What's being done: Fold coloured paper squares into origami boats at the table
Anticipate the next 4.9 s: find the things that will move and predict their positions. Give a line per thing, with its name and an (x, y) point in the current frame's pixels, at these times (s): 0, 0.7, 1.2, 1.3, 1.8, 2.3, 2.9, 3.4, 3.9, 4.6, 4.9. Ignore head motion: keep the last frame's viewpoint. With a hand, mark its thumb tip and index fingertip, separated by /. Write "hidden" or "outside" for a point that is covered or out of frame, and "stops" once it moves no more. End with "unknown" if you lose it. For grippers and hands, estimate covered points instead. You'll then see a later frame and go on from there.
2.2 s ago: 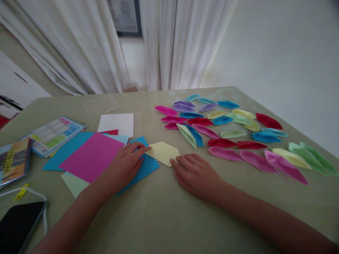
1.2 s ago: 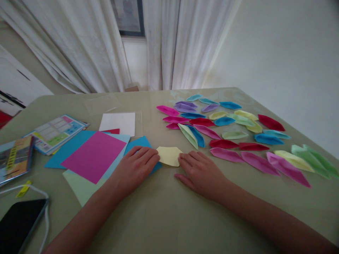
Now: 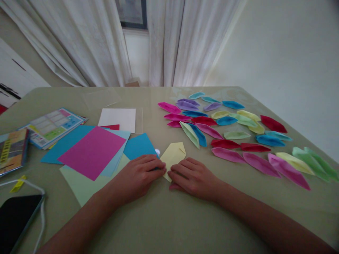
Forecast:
left hand: (156, 173)/(167, 172) (157, 173)/(165, 173) (159, 177)/(166, 173) (159, 177)/(165, 174) (158, 177)/(167, 173) (160, 176)/(167, 173) (160, 177)/(166, 173) (162, 178)/(166, 175) (161, 177)/(167, 174) (161, 175)/(167, 175) (161, 171)/(165, 169)
right hand: (169, 185)/(170, 175) (165, 169)/(169, 168) (166, 166)/(172, 167) (166, 165)/(172, 167) (171, 169)/(173, 169) (171, 168)/(174, 170) (173, 170)/(174, 171) (178, 187)/(174, 171) (180, 187)/(169, 170) (188, 161)/(181, 150) (185, 158)/(183, 154)

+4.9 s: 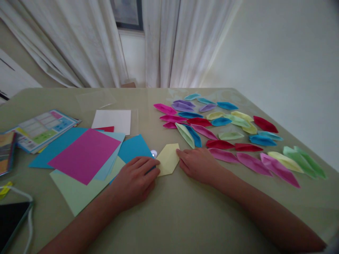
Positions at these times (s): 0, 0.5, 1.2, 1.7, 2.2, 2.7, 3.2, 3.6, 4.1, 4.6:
pale yellow origami paper: (167, 159) (166, 163) (166, 168) (167, 161) (166, 167) (162, 175) (170, 198) (173, 191) (176, 194) (176, 195)
left hand: (156, 174)/(161, 171) (155, 171)/(158, 157) (155, 171)/(158, 153) (146, 163)/(147, 155) (145, 158)/(147, 148) (139, 151)/(137, 137) (149, 175)/(160, 161) (151, 190)/(172, 178) (160, 200)/(172, 196) (167, 213)/(170, 210)
right hand: (180, 159)/(179, 156) (181, 164)/(185, 167) (172, 161)/(172, 160) (175, 159)/(180, 162) (184, 182)/(181, 172) (186, 176)/(180, 171) (181, 176)/(171, 148) (180, 182)/(171, 162) (181, 191)/(184, 185) (180, 201)/(184, 192)

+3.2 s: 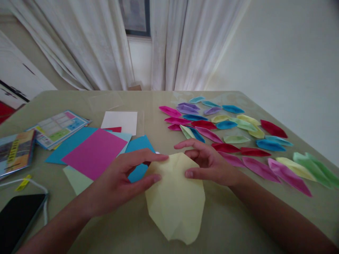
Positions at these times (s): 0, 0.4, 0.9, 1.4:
pale yellow origami paper: (175, 196) (178, 190) (181, 193) (181, 194)
left hand: (155, 174)/(166, 160) (157, 188)/(178, 177) (165, 198)/(177, 194) (172, 210)/(175, 208)
right hand: (186, 176)/(176, 148) (185, 182)/(176, 162) (186, 191)/(189, 185) (186, 199)/(189, 192)

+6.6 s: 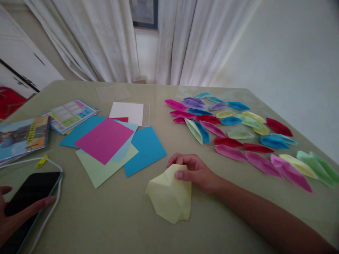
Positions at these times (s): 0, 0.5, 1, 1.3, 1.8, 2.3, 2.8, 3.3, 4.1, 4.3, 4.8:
pale yellow origami paper: (171, 195) (171, 194) (172, 195) (173, 205) (177, 209) (175, 212) (184, 222) (188, 223) (181, 217) (177, 214) (173, 215)
right hand: (176, 176)/(180, 176) (176, 175)/(180, 176) (175, 178)/(179, 178) (172, 188)/(176, 186) (171, 194)/(174, 191) (169, 199)/(171, 196) (176, 218)/(180, 200) (171, 208)/(174, 204) (167, 207)/(173, 205) (164, 210)/(168, 207) (165, 202)/(166, 200)

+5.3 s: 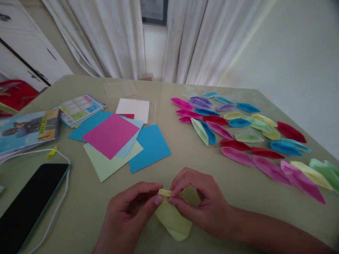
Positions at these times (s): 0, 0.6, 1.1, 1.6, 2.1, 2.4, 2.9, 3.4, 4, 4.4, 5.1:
pale yellow origami paper: (175, 214) (171, 212) (173, 213) (180, 208) (167, 195) (165, 199) (164, 206) (162, 208) (164, 212) (166, 208) (167, 212)
left hand: (162, 195)/(160, 190) (159, 189)/(159, 189) (162, 189)/(166, 189) (152, 196)/(169, 192) (158, 195)/(151, 172) (154, 196)/(150, 176) (156, 195)/(154, 182) (158, 191)/(152, 180) (160, 195)/(158, 183) (158, 199)/(167, 191) (158, 201)/(169, 187)
right hand: (171, 200)/(173, 197) (168, 185)/(168, 190) (169, 181)/(168, 184) (170, 172)/(168, 169) (178, 180)/(176, 186) (178, 186)/(172, 184) (175, 191)/(176, 193) (176, 189)/(176, 195) (174, 191)/(170, 191) (172, 184)/(174, 181) (173, 195)/(172, 197)

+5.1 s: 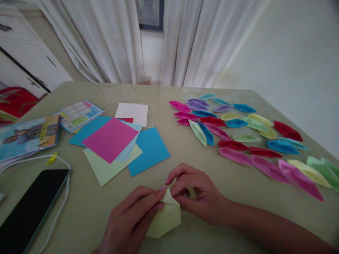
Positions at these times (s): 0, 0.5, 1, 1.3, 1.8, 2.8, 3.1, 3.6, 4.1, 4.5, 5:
pale yellow origami paper: (166, 214) (164, 211) (167, 211) (161, 212) (168, 218) (167, 219) (166, 218) (181, 224) (181, 217) (178, 214) (178, 216)
left hand: (157, 204)/(168, 189) (155, 203)/(163, 193) (159, 205)/(165, 191) (153, 199)/(160, 191) (165, 210)/(165, 194) (157, 202)/(162, 196) (156, 197)/(159, 192) (159, 196)/(162, 196) (162, 200)/(165, 193) (164, 201)/(165, 197) (165, 200)/(169, 201)
right hand: (171, 197)/(171, 199) (173, 200)/(165, 204) (170, 200)/(166, 205) (169, 198)/(170, 189) (167, 203)/(172, 199) (169, 192)/(170, 195) (172, 194)/(166, 195) (171, 191)/(168, 188) (166, 207)/(167, 200) (167, 210)/(172, 206) (166, 207)/(169, 204)

